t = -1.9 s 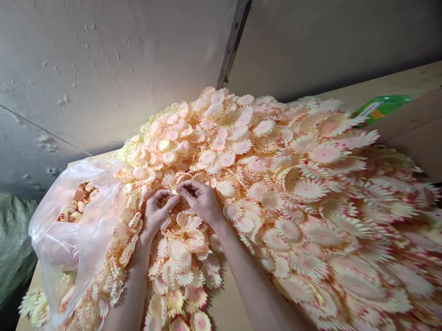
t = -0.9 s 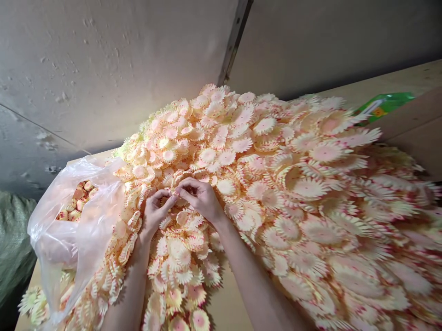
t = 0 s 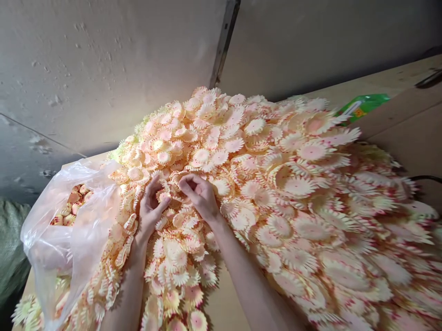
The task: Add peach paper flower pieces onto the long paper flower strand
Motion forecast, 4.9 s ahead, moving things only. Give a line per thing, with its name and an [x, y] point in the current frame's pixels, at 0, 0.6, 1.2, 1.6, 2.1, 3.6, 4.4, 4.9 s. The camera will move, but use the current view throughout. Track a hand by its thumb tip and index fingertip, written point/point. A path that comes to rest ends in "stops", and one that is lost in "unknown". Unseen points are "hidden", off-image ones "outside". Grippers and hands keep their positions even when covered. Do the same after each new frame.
small stack of peach paper flower pieces: hidden hidden [183, 181] [180, 183] [167, 199] [167, 195] [171, 194] [165, 192]
left hand: [170, 198]/[159, 178] [174, 201]/[167, 188] [173, 199]/[153, 176] [173, 201]/[142, 172] [177, 206]/[173, 192] [171, 199]/[163, 186] stops
right hand: [179, 183]/[180, 186] [171, 191]/[171, 192] [184, 179]/[180, 180] [181, 182]/[177, 187] [170, 198]/[169, 203] [171, 190]/[177, 204] [167, 195]/[181, 210] [177, 181]/[180, 198]

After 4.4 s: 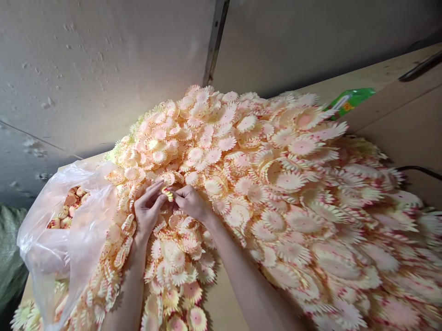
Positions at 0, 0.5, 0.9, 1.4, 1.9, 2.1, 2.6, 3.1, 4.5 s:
left hand: [166, 196]/[163, 183] [167, 196]/[162, 185] [168, 197]/[163, 186] [171, 201]/[166, 184] [173, 202]/[167, 183] [170, 199]/[167, 185] [170, 199]/[166, 184] [171, 201]/[167, 185] [161, 193]/[158, 185]
right hand: [163, 194]/[179, 209] [173, 180]/[177, 197] [170, 186]/[169, 189] [169, 192]/[170, 188] stops

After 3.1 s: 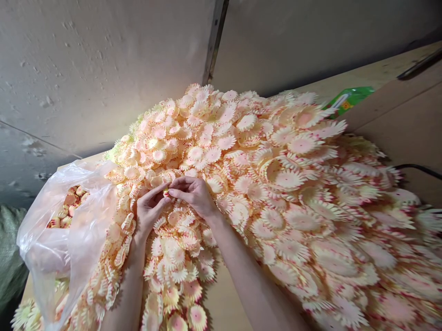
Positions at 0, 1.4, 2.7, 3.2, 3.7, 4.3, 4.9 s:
left hand: [171, 200]/[167, 184] [161, 192]/[158, 185] [165, 194]/[162, 186] [159, 193]/[162, 193] [164, 192]/[165, 193] [166, 193]/[165, 193] [155, 190]/[156, 194]
right hand: [169, 192]/[171, 188] [169, 191]/[171, 186] [168, 194]/[170, 187] [168, 194]/[173, 189] [166, 197]/[173, 192] [167, 195]/[176, 192] [175, 190]/[187, 186]

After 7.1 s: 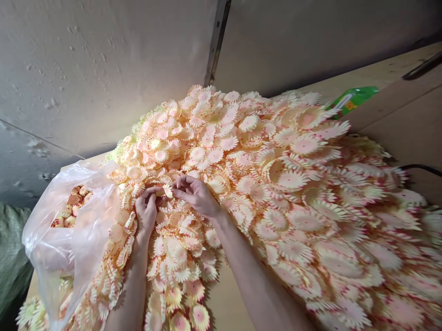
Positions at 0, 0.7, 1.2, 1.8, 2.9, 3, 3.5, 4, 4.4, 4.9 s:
small stack of peach paper flower pieces: [166, 190] [152, 197] stops
left hand: [158, 192]/[161, 192] [163, 191]/[152, 193] [165, 191]/[162, 192] [168, 194]/[167, 198] [166, 191]/[157, 197] [168, 193]/[160, 199] [167, 195]/[166, 196] [168, 198]/[164, 198] [168, 196]/[165, 197] [164, 192]/[164, 194]
right hand: [171, 194]/[178, 191] [172, 192]/[178, 187] [172, 187]/[172, 185] [168, 190]/[166, 187] [169, 192]/[170, 189] stops

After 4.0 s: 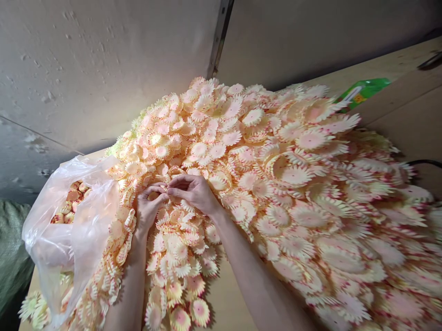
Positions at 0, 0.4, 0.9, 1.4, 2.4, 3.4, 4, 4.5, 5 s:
left hand: [169, 194]/[165, 194] [168, 192]/[165, 193] [164, 188]/[164, 191] [164, 186]/[163, 190] [170, 191]/[164, 187] [167, 189]/[166, 191] [169, 192]/[167, 195] [163, 191]/[158, 194] [164, 193]/[167, 189]
right hand: [168, 194]/[169, 186] [169, 191]/[170, 186] [170, 190]/[170, 184] [170, 185]/[173, 183] [170, 183]/[175, 183] [170, 184]/[172, 183] [179, 175]/[183, 174] [173, 182]/[174, 181] [178, 180]/[175, 181]

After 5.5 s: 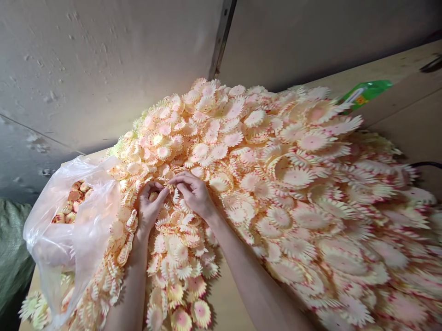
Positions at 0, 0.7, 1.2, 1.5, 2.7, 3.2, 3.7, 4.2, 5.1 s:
small stack of peach paper flower pieces: [154, 195] [157, 194] [156, 194] [158, 195] [159, 192] [165, 189] [168, 186] stops
left hand: [168, 188]/[161, 188] [172, 192]/[166, 193] [169, 191]/[162, 191] [172, 194]/[169, 194] [169, 197]/[155, 184] [168, 194]/[164, 185] [169, 193]/[166, 181] [171, 193]/[167, 183] [166, 191]/[167, 183]
right hand: [178, 183]/[169, 186] [185, 174]/[189, 175] [177, 180]/[185, 178] [183, 178]/[187, 180] [177, 178]/[179, 176] [170, 193]/[174, 196] [173, 189]/[172, 195] [172, 190]/[169, 192] [170, 189]/[169, 189]

